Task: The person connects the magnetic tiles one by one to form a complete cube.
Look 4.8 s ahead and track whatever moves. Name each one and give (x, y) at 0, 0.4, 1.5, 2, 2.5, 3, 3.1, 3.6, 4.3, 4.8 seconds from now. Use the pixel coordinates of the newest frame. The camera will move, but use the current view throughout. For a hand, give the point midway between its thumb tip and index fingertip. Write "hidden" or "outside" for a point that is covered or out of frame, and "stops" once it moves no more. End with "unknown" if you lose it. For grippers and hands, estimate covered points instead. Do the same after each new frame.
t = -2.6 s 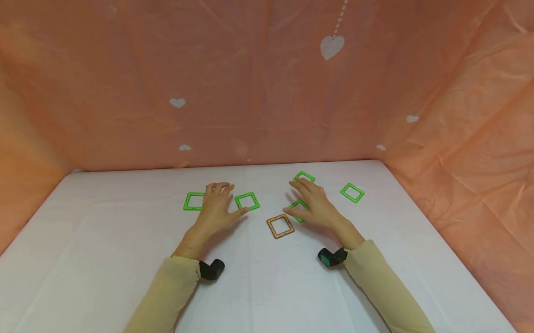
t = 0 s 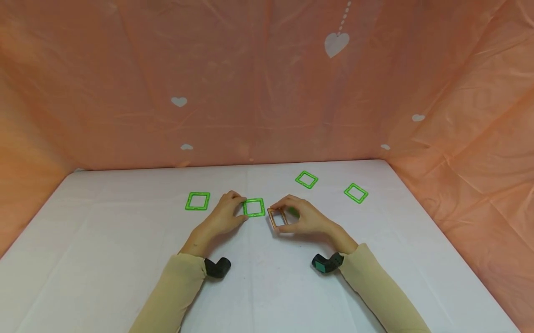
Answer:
orange and blue square magnetic tile: (279, 220) (276, 209) (271, 202) (268, 201) (268, 200) (269, 199) (269, 198) (269, 197) stops
left hand: (244, 208) (243, 208) (243, 208) (243, 208) (243, 208) (244, 209) (244, 211) (241, 213) (242, 217) (245, 221)
right hand: (270, 221) (270, 210) (269, 197) (267, 197) (267, 196) (271, 194) (271, 194) (271, 193) stops

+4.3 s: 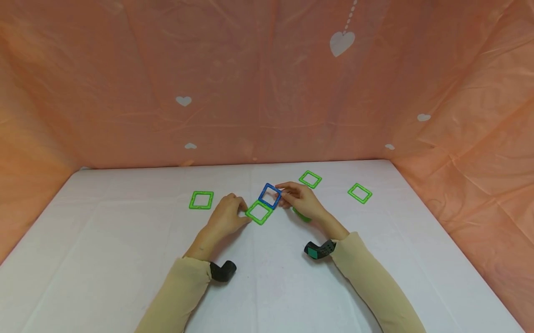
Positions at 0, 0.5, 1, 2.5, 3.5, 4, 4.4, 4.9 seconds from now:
left hand: (245, 217) (248, 220) (250, 221) (255, 202) stops
right hand: (275, 192) (273, 190) (273, 190) (269, 191) (294, 201) (296, 208) (297, 213) (297, 214)

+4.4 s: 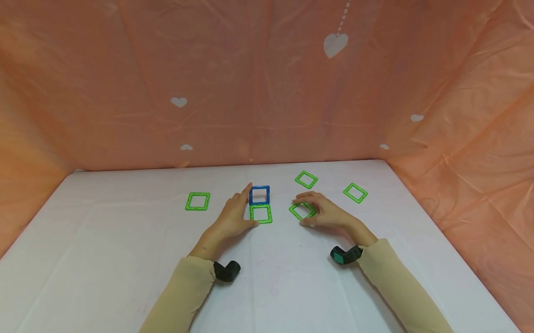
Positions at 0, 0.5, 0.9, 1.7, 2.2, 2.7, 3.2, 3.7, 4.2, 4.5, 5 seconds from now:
green square magnetic tile: (303, 210) (303, 210) (299, 210) (295, 201) (288, 199) (282, 200) (277, 202) (274, 206) stops
right hand: (294, 213) (293, 214) (289, 214) (287, 200) (284, 195) (281, 196) (277, 199) (273, 202) stops

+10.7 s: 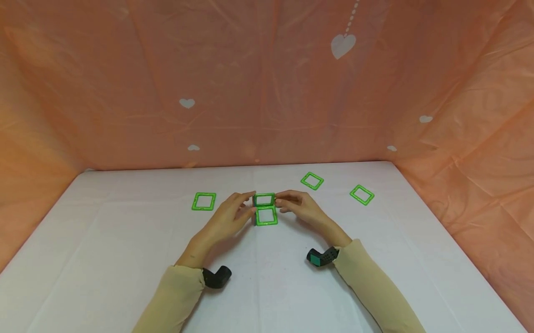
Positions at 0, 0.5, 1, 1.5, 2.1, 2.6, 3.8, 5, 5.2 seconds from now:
green square magnetic tile: (312, 180) (312, 180) (312, 180) (312, 180) (312, 179) (309, 182) (301, 192) (288, 200) (287, 201)
right hand: (273, 200) (284, 189) (299, 180) (301, 178) (304, 178) (304, 180) (296, 186) (285, 196) (284, 197)

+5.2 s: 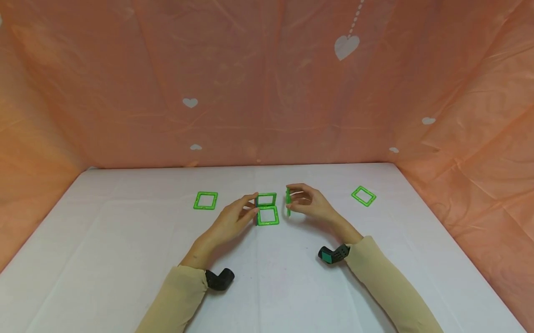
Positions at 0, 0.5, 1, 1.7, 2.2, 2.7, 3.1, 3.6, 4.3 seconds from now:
green square magnetic tile: (289, 202) (285, 204) (283, 207) (280, 208) stops
right hand: (285, 197) (282, 200) (280, 204) stops

